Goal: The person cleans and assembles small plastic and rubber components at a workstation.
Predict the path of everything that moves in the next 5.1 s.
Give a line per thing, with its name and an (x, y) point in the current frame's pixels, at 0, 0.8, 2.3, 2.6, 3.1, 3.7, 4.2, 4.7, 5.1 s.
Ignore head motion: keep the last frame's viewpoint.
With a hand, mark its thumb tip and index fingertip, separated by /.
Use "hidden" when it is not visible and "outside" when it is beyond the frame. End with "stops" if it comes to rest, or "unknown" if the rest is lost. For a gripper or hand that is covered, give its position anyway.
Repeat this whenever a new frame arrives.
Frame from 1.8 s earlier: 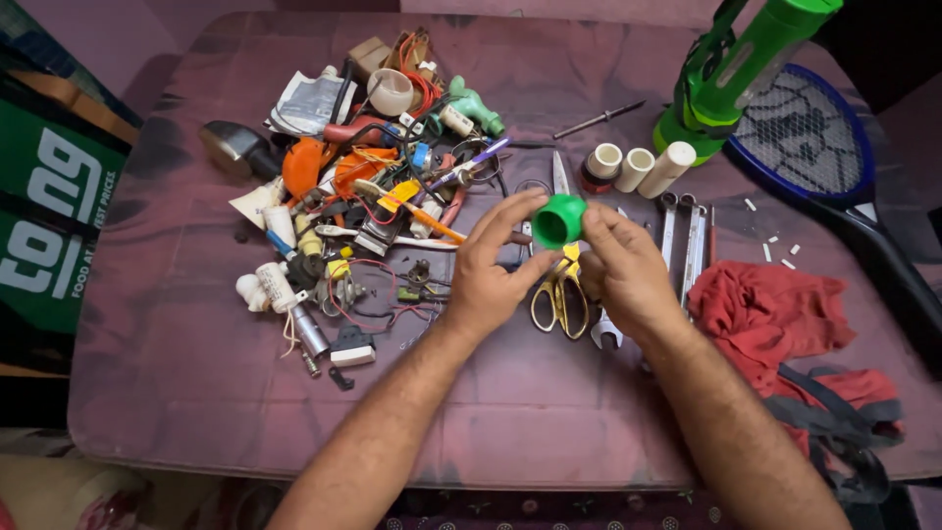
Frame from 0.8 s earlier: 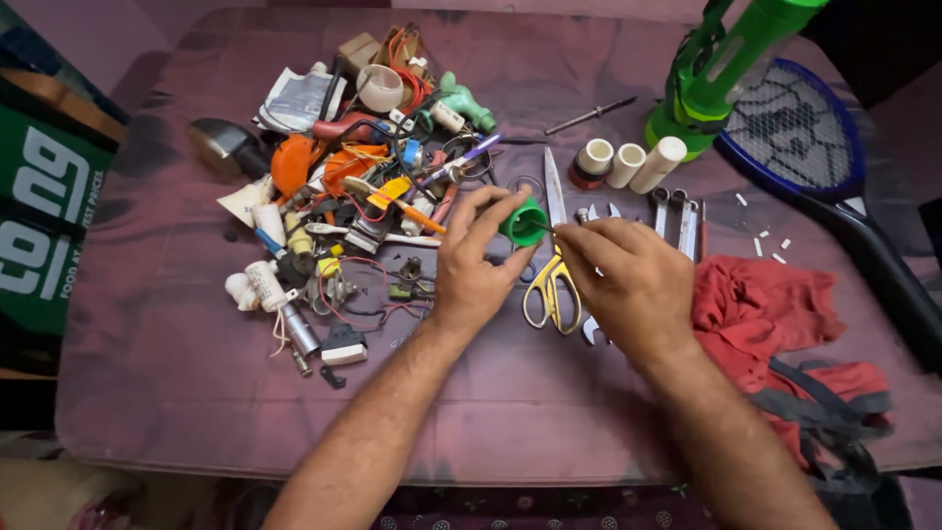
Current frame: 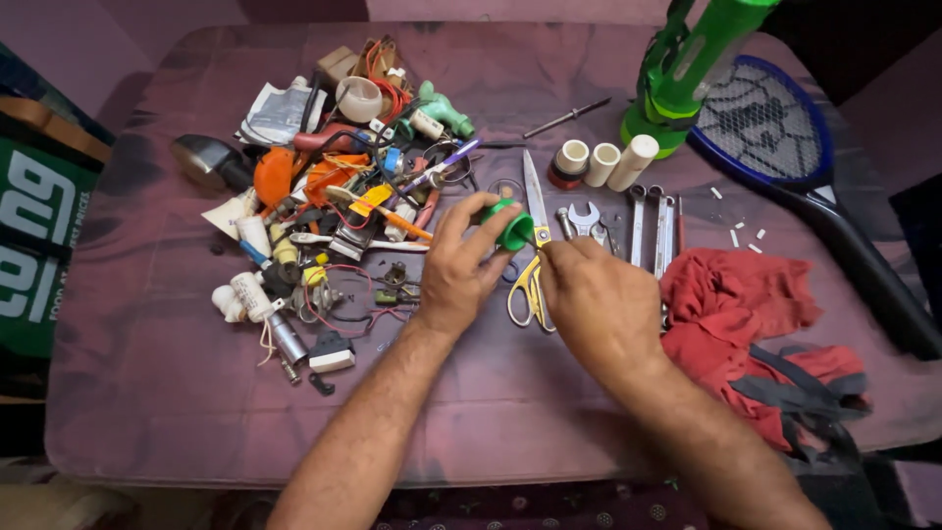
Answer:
green plastic cap housing: (509, 225) (502, 216) (446, 189) (443, 194) (457, 201) (481, 214) (485, 212) (497, 217) (495, 219)
thin black stick tool: (530, 241) (536, 219) (605, 188) (573, 224) (527, 276) (481, 328) stops
metal bolt: (564, 221) (564, 221) (564, 221) (564, 221) (564, 221) (564, 221) (565, 198) (520, 229) (516, 228)
left hand: (514, 250)/(515, 204) (508, 243)/(509, 199) (461, 208)/(426, 164) (463, 211)/(424, 170) (476, 221)/(434, 174) (496, 238)/(469, 189) (461, 214)/(476, 198) (463, 213)/(496, 210) (463, 215)/(499, 208)
right hand: (543, 258)/(552, 256) (544, 231)/(560, 237) (604, 202)/(602, 173) (520, 284)/(506, 269) (468, 337)/(448, 306) (576, 226)/(583, 210) (561, 216)/(570, 176) (532, 239)/(551, 217) (525, 240)/(536, 221)

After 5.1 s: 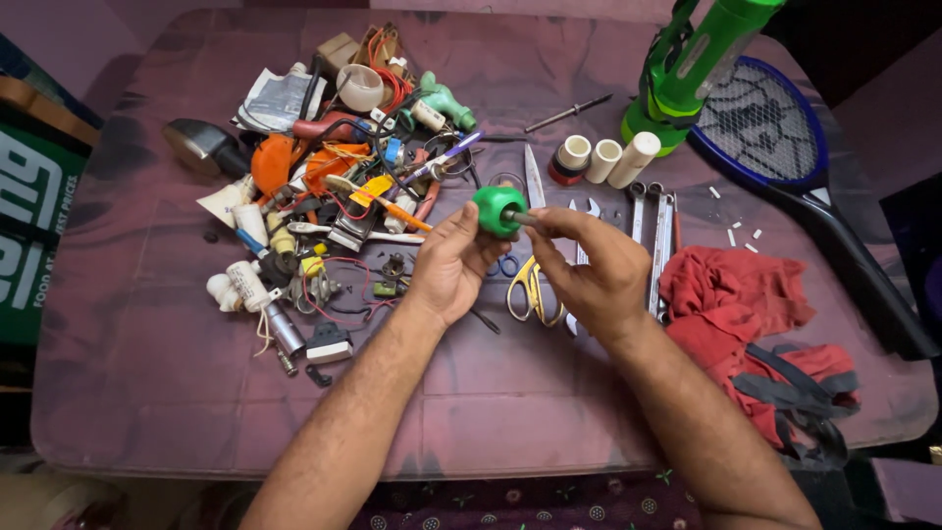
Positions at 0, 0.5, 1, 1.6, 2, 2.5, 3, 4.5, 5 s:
green plastic cap housing: (499, 211) (499, 210) (501, 207) (502, 208) (492, 199) (494, 201) (475, 201) (479, 202) (469, 195)
metal bolt: (523, 218) (526, 227) (526, 226) (527, 224) (526, 223) (516, 226) (504, 230) (502, 229) (497, 236)
left hand: (467, 205)/(503, 200) (488, 219)/(492, 188) (491, 220)/(496, 179) (493, 220)/(494, 173) (480, 206)/(489, 171) (477, 200)/(494, 168) (485, 206)/(493, 200) (477, 204)/(495, 206) (468, 196)/(499, 186)
right hand: (531, 230)/(543, 211) (520, 239)/(530, 219) (525, 229)/(524, 227) (528, 234)/(527, 229) (525, 231)/(533, 225) (531, 220)/(534, 249) (497, 243)/(519, 245) (503, 238)/(510, 218) (515, 235)/(510, 263)

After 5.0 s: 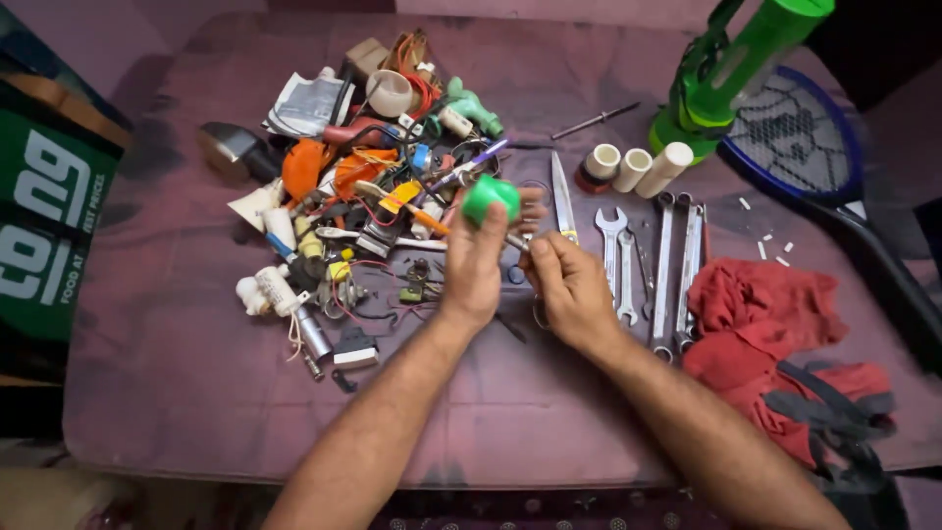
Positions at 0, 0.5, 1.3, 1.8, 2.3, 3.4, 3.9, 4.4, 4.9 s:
green plastic cap housing: (492, 202) (544, 241) (523, 235) (528, 227) (541, 233) (558, 239) (558, 244) (540, 253) (545, 252)
metal bolt: (518, 243) (534, 240) (559, 235) (647, 223) (624, 237) hidden hidden hidden (655, 260)
gray cylindrical valve insert with dark rubber tip: hidden hidden hidden (598, 283) (598, 283) (607, 239) (607, 223) (595, 233) (584, 240)
left hand: (491, 204)/(522, 193) (568, 257)/(535, 202) (563, 264)/(522, 203) (554, 249)/(521, 201) (564, 257)/(535, 208) (563, 266)/(553, 211) (568, 273)/(557, 216) (551, 273)/(544, 226) (559, 268)/(554, 221)
right hand: (536, 243)/(530, 270) (551, 241)/(544, 241) (565, 235)/(555, 230) (661, 220)/(670, 201) (632, 231)/(641, 218) (619, 232)/(602, 218) (616, 231)/(610, 194) (599, 242)/(589, 207) (578, 260)/(578, 224)

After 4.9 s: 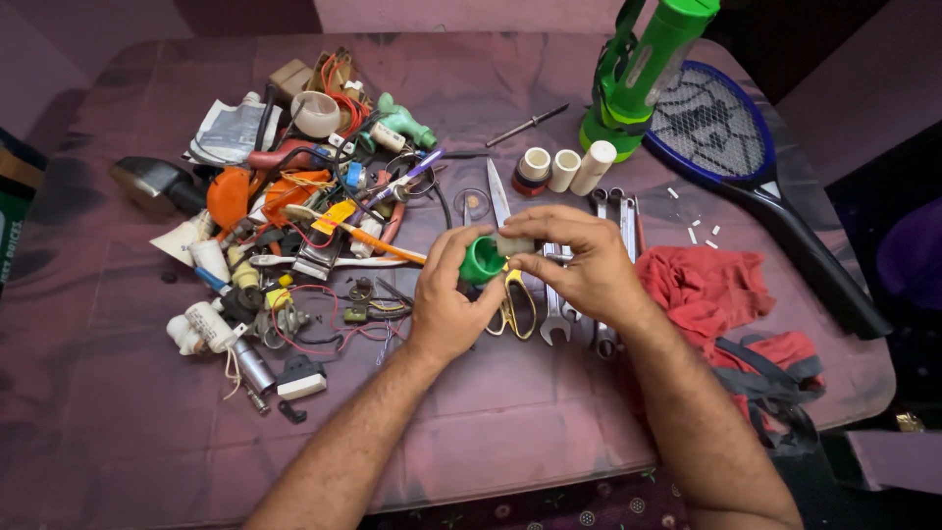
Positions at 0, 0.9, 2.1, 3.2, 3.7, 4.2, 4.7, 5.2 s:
green plastic cap housing: (481, 259) (469, 274) (459, 269) (463, 275) (456, 275) (475, 258) (484, 237) (480, 234)
gray cylindrical valve insert with dark rubber tip: (514, 244) (514, 245) (475, 268) (476, 274) (471, 281) (480, 284) (492, 270) (490, 266)
left hand: (498, 273)/(487, 228) (502, 269)/(489, 246) (498, 277)/(471, 240) (492, 278)/(474, 253) (480, 278)/(468, 250) (501, 278)/(483, 230) (485, 288)/(470, 203) (499, 288)/(467, 201)
right hand: (513, 263)/(508, 229) (533, 243)/(525, 219) (491, 287)/(498, 263) (480, 293)/(479, 269) (474, 310)/(477, 276) (484, 307)/(474, 226) (494, 292)/(489, 204) (493, 280)/(490, 201)

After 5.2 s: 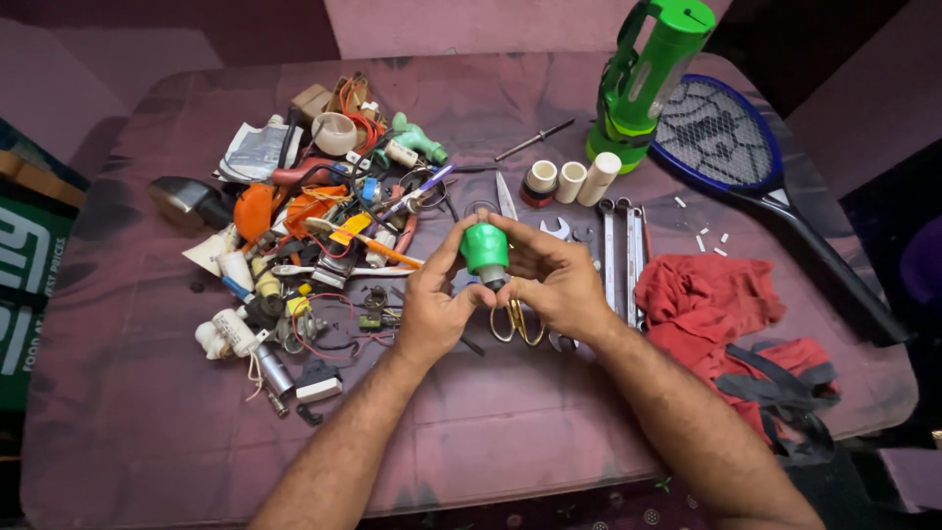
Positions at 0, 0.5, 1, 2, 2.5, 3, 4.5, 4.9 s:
green plastic cap housing: (484, 246) (486, 262) (494, 279) (463, 254) (486, 244) (458, 264) (492, 253) (483, 256)
gray cylindrical valve insert with dark rubber tip: (493, 275) hidden hidden hidden (494, 268) (469, 286) (501, 255) (496, 249)
left hand: (502, 296)/(472, 216) (500, 299)/(451, 225) (510, 313)/(469, 269) (482, 279)/(451, 224) (484, 275)/(472, 237) (476, 299)/(457, 222) (506, 284)/(474, 216) (493, 273)/(478, 226)
right hand: (497, 290)/(493, 216) (510, 292)/(508, 227) (504, 284)/(491, 262) (498, 281)/(495, 253) (491, 294)/(490, 217) (485, 296)/(465, 238) (528, 249)/(492, 226) (487, 274)/(488, 222)

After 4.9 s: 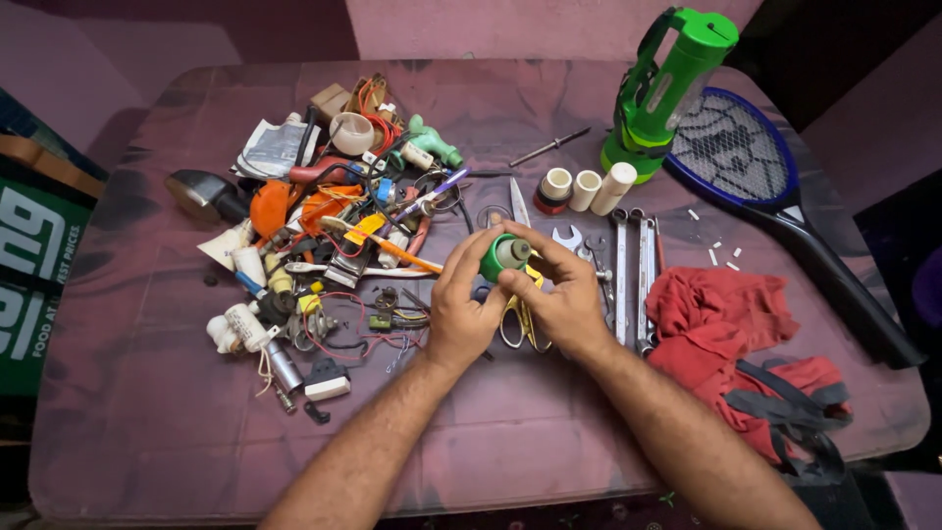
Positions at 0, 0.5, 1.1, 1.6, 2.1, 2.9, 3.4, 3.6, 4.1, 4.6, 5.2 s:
green plastic cap housing: (500, 258) (498, 262) (503, 257) (496, 261) (501, 271) (496, 268) (673, 178) (663, 191) (661, 204) stops
gray cylindrical valve insert with dark rubber tip: (514, 252) (519, 255) hidden hidden hidden hidden (695, 166) (680, 179) (672, 190) stops
left hand: (509, 276)/(496, 228) (513, 278)/(495, 236) (517, 279)/(485, 235) (517, 278)/(488, 235) (523, 281)/(493, 232) (517, 285)/(494, 229) (520, 279)/(500, 230) (516, 280)/(498, 233) (523, 285)/(503, 239) (492, 267)/(502, 248) (542, 418)/(528, 360)
right hand: (503, 277)/(506, 223) (504, 273)/(509, 232) (530, 246)/(520, 235) (522, 244)/(494, 242) (518, 258)/(496, 263) (526, 247)/(495, 248) (676, 181)/(699, 161) (660, 194)/(680, 173) (695, 225)/(707, 196) (652, 360)/(598, 320) (553, 427)/(544, 370)

